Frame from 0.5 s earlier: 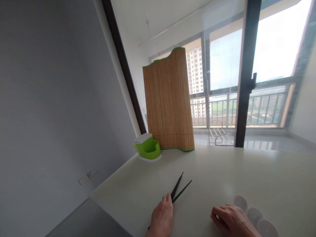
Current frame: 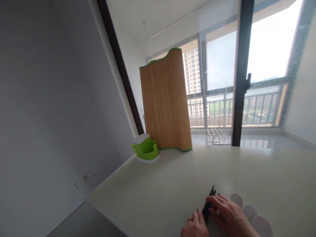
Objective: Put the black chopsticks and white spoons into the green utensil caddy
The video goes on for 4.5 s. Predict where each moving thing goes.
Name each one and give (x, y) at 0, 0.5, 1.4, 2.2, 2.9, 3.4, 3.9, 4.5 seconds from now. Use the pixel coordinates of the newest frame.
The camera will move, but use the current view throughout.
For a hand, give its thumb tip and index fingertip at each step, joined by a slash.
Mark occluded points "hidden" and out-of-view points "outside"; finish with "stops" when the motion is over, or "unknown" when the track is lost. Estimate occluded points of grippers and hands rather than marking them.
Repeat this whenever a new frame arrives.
green utensil caddy: (146, 149) (146, 149) (150, 151) (213, 165) (226, 167) stops
pair of black chopsticks: (206, 209) (211, 205) (211, 205) (211, 205) (211, 205) (197, 199) (213, 209) (212, 212)
pair of black chopsticks: (207, 209) (212, 205) (212, 205) (212, 205) (212, 205) (199, 198) (218, 206) (221, 198)
pair of black chopsticks: (208, 209) (213, 206) (213, 206) (213, 206) (213, 206) (200, 198) (221, 206) (226, 199)
left hand: (198, 222)/(201, 209) (205, 221)/(199, 200) (157, 157)/(158, 157) (239, 174)/(241, 176) (201, 208)/(200, 199) (187, 213)/(189, 206) (210, 229)/(207, 219) (209, 221)/(209, 220)
right hand: (212, 208)/(207, 204) (212, 209)/(210, 210) (212, 210)/(209, 210) (211, 213)/(204, 205) (209, 214)/(203, 210) (213, 213)/(204, 207) (213, 210)/(208, 210) (213, 211)/(207, 211)

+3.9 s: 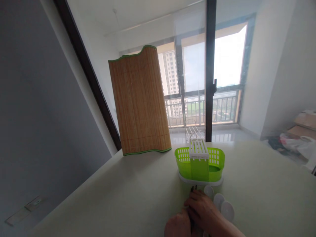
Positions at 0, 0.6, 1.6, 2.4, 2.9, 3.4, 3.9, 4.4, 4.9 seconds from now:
pair of black chopsticks: (189, 209) (188, 213) (176, 190) (177, 190) (169, 182) (185, 145) (188, 146) (189, 147) (190, 148)
pair of black chopsticks: (193, 209) (196, 224) stops
left hand: (188, 230)/(185, 219) (187, 222)/(187, 221) (178, 191)/(179, 191) (178, 191)/(180, 189) (170, 180)/(172, 180) (183, 140)/(183, 139) (187, 143)/(186, 142) (188, 146)/(187, 146) (187, 146)/(186, 144)
right hand: (190, 209)/(186, 211) (190, 210)/(185, 211) (180, 208)/(180, 199) (185, 214)/(177, 211) (186, 212)/(178, 202) (184, 199)/(182, 203) (184, 198)/(185, 204) (182, 197)/(184, 203) (185, 199)/(186, 205)

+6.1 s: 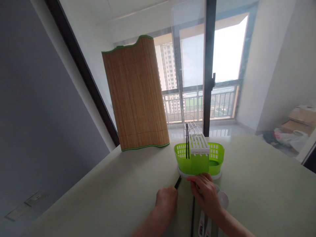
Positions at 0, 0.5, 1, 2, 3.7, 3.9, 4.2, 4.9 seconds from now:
pair of black chopsticks: (175, 190) (176, 190) (177, 190) (175, 202) (183, 182) (183, 182) (182, 181) (180, 139)
right hand: (193, 183)/(187, 181) (191, 185)/(186, 184) (191, 186)/(186, 186) (190, 187)/(185, 188) unknown

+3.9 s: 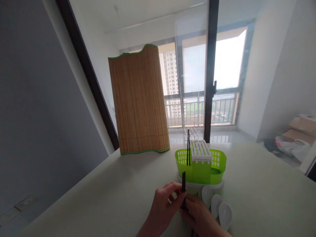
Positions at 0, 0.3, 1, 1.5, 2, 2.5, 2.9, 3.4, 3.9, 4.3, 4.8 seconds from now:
pair of black chopsticks: (184, 191) (183, 190) (182, 144) (186, 148) stops
pair of black chopsticks: (194, 216) (194, 216) (194, 216) (194, 216) (194, 216) (177, 207) (178, 193) (180, 183) (180, 193) (170, 166) (182, 148)
left hand: (184, 194)/(187, 192) (182, 192)/(186, 190) (183, 140)/(183, 139) (186, 143)/(185, 141) (194, 234)/(190, 220) (169, 219)/(171, 216) (176, 207)/(180, 206) (182, 197)/(183, 195) (182, 189)/(184, 186) (169, 165)/(170, 162) (184, 139)/(182, 141)
right hand: (182, 208)/(180, 210) (183, 209)/(181, 211) (187, 203)/(183, 204) (188, 202)/(184, 203) (201, 183)/(197, 180) (193, 192)/(190, 191) (182, 211)/(178, 201) (182, 212)/(180, 213) (182, 214)/(180, 214) (186, 210)/(180, 204) (186, 205)/(185, 205)

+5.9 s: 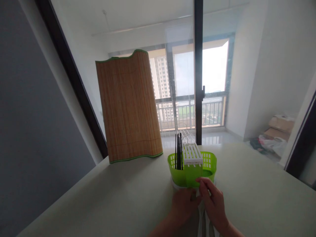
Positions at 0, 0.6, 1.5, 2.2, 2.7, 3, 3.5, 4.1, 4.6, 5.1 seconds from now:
white spoon: (201, 204) (179, 183) (167, 144) (173, 155) stops
white spoon: (208, 212) (208, 212) (208, 212) (208, 212) (208, 212) (208, 212) (190, 206) (164, 161) (173, 154) (173, 157)
left hand: (199, 196)/(198, 197) (174, 179)/(174, 180) (162, 141)/(161, 142) (172, 152)/(169, 151) (176, 185)/(176, 185) (175, 183)/(176, 184) (184, 191)/(185, 189) (158, 154)/(157, 152) (171, 148)/(170, 148) (175, 169)/(176, 168)
right hand: (201, 184)/(197, 183) (188, 193)/(187, 182) (185, 212)/(182, 213) (186, 214)/(183, 214) (188, 207)/(190, 210) (207, 192)/(211, 195) (197, 194)/(197, 196) (191, 195)/(187, 194) (190, 196)/(186, 196) (194, 193)/(189, 191)

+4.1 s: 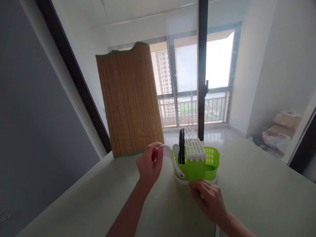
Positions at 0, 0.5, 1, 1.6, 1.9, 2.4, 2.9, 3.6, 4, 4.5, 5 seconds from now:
white spoon: (168, 154) (175, 148) (176, 152) stops
white spoon: (218, 219) (218, 219) (218, 219) (220, 214) (205, 207) (182, 186) (171, 154) (176, 148) (175, 152) stops
left hand: (161, 149)/(160, 147) (174, 143)/(172, 143) (178, 163)/(178, 163) (216, 209)/(215, 208) (196, 197)/(197, 201) (176, 180)/(173, 186) (164, 152)/(162, 155) (173, 144)/(172, 147) (172, 157)/(169, 158) (173, 183)/(173, 185) (185, 193)/(186, 195)
right hand: (193, 188)/(189, 187) (192, 190)/(188, 189) (196, 186)/(192, 185) (209, 169)/(207, 169) (208, 169)/(206, 168) (184, 200)/(183, 202) (186, 199)/(181, 192) (188, 198)/(181, 195) (188, 198)/(182, 195) (190, 198)/(184, 197) (203, 173)/(207, 168)

